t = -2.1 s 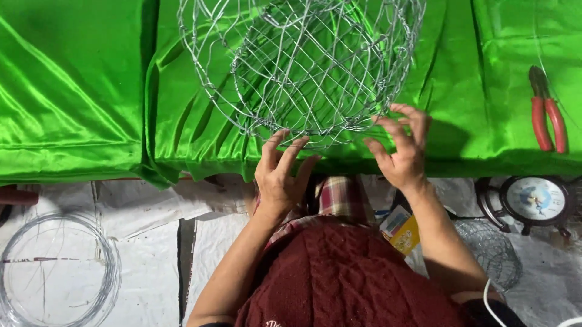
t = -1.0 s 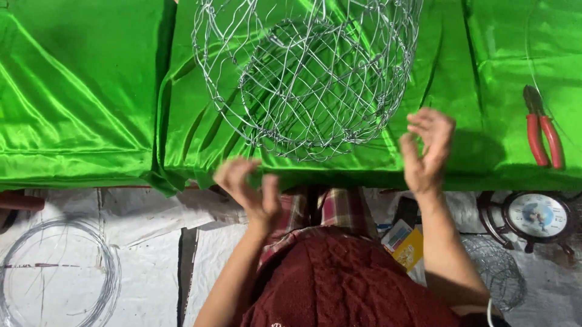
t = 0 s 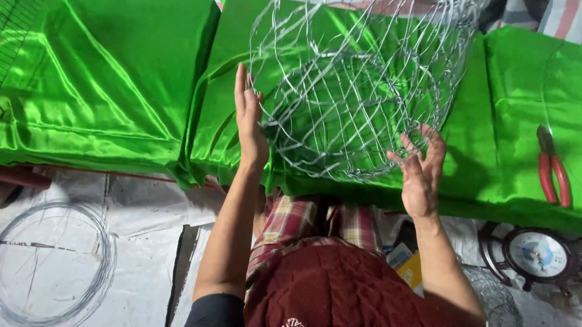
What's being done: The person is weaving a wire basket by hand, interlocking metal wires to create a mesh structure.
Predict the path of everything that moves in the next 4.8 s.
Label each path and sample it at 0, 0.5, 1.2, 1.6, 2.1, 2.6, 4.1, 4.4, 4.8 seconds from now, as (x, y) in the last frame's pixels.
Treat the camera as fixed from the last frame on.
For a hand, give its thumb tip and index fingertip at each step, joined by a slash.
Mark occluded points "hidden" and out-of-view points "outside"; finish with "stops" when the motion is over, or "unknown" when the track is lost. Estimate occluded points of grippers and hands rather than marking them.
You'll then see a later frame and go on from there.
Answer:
woven wire basket: (356, 86) (351, 91) (347, 90) (349, 87) (354, 88) (354, 86) (359, 70) (358, 72) (357, 76)
left hand: (250, 89)/(238, 65) (338, 191)/(329, 173) (347, 174)/(341, 172) (350, 173)/(337, 172) (353, 178)/(336, 179) (315, 157)/(307, 136) (320, 120)/(324, 81) (325, 113)/(312, 87) (248, 71)/(250, 46)
right hand: (412, 155)/(424, 128) (379, 171)/(404, 153) (364, 173)/(382, 157) (370, 172)/(384, 157) (397, 159)/(426, 141) (406, 156)/(423, 137) (326, 139)/(373, 82) (331, 143)/(377, 83) (452, 109)/(451, 77)

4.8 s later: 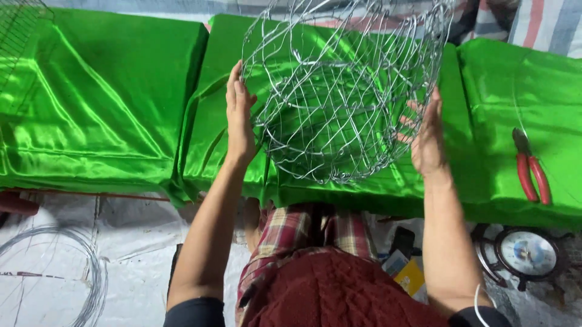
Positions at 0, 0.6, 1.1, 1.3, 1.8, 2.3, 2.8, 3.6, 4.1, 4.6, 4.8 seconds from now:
woven wire basket: (344, 86) (326, 93) (334, 90) (340, 90) (342, 95) (340, 96) (335, 98) (327, 79) (327, 94) stops
left hand: (239, 86)/(241, 63) (186, 66)/(203, 33) (222, 38)/(229, 24) (279, 117)/(267, 109) (300, 145)/(300, 129) (300, 133)/(296, 124) (329, 181)/(331, 168) (229, 96)/(218, 82) (218, 67)/(222, 45) (310, 170)/(300, 146) (310, 171)/(291, 162)
right hand: (435, 114)/(432, 84) (411, 150)/(435, 93) (378, 175)/(414, 134) (378, 157)/(403, 130) (362, 150)/(375, 150) (365, 158)/(374, 148) (372, 165)/(389, 149) (414, 103)/(403, 86) (358, 174)/(372, 147) (344, 169)/(365, 153) (345, 169)/(357, 156)

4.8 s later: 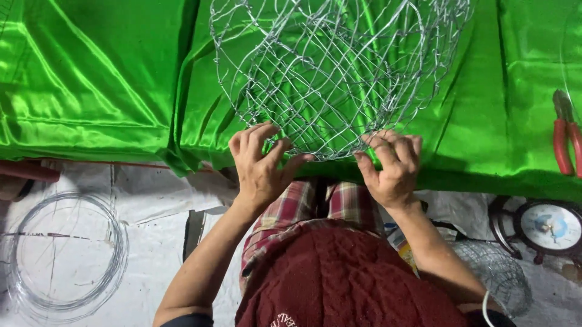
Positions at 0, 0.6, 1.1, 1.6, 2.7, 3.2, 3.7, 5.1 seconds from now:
woven wire basket: (335, 68) (330, 63) (329, 59) (345, 65) (347, 72) (352, 64) (349, 68) (347, 71)
left hand: (311, 154)/(291, 144) (336, 155)/(328, 117) (244, 109)/(216, 83) (208, 36)/(223, 12) (324, 156)/(299, 148) (326, 158)/(297, 136) (349, 145)/(352, 137) (241, 93)/(239, 72)
right hand: (351, 151)/(365, 136) (383, 133)/(391, 112) (448, 90)/(461, 62) (403, 128)/(444, 90) (354, 149)/(363, 146) (380, 160)/(391, 151) (384, 135)/(387, 133) (440, 92)/(451, 64)

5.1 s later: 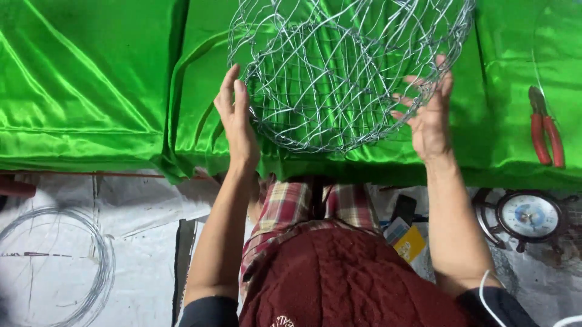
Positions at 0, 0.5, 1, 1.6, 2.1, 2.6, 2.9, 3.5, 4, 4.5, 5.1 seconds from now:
woven wire basket: (344, 65) (343, 55) (343, 61) (354, 54) (350, 52) (353, 54) (352, 50) (350, 51) (348, 44) (346, 43) (352, 39)
left hand: (241, 87)/(237, 68) (212, 17)/outside (320, 150)/(298, 129) (321, 117)/(326, 128) (323, 116)/(325, 129) (322, 114)/(318, 97) (312, 138)/(299, 120) (341, 130)/(356, 114) (335, 145)/(340, 129) (311, 125)/(344, 79) (318, 131)/(341, 83)
right hand: (434, 84)/(442, 57) (384, 119)/(415, 76) (351, 139)/(375, 112) (348, 139)/(368, 110) (345, 140)/(363, 109) (343, 140)/(363, 109) (379, 140)/(394, 121) (384, 127)/(405, 91) (415, 97)/(440, 67) (366, 118)/(408, 50) (381, 111)/(417, 61)

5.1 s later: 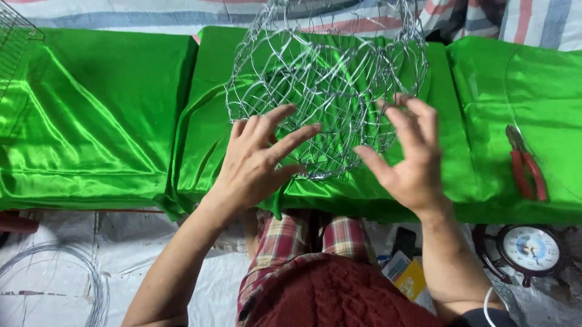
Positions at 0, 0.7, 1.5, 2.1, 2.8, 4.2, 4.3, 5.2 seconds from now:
woven wire basket: (326, 86) (322, 83) (327, 97) (334, 96) stops
left hand: (301, 164)/(318, 124) (260, 77)/(242, 38) (231, 95)/(228, 73) (306, 177)/(300, 155) (321, 178)/(336, 157) (311, 163)/(308, 151) stops
right hand: (355, 146)/(382, 104) (408, 75)/(413, 36) (401, 86)/(425, 46) (385, 146)/(407, 125) (351, 174)/(367, 144) (315, 169)/(322, 151) (318, 168)/(323, 155) (319, 168)/(331, 159)

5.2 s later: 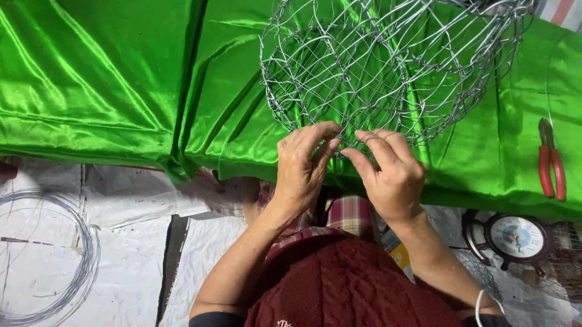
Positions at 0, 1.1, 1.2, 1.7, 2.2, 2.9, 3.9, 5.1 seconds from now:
woven wire basket: (387, 68) (383, 65) (383, 65) (338, 55) (408, 56) (447, 69) (406, 101) (396, 71)
green satin cloth: (346, 91) (346, 91) (346, 91) (346, 91) (346, 91) (368, 115) (358, 110) (358, 110)
left hand: (342, 140)/(343, 127) (292, 143)/(282, 123) (279, 131)/(262, 106) (204, 66)/(214, 39) (257, 39)/(276, 18) (238, 32)/(224, 16) (385, 240)/(388, 219) (294, 92)/(263, 69)
right hand: (346, 147)/(361, 138) (391, 149)/(403, 149) (449, 120)/(473, 111) (430, 103)/(449, 54) (455, 134)/(514, 92) (517, 113)/(521, 103) (482, 196)/(482, 182) (495, 80)/(463, 62)

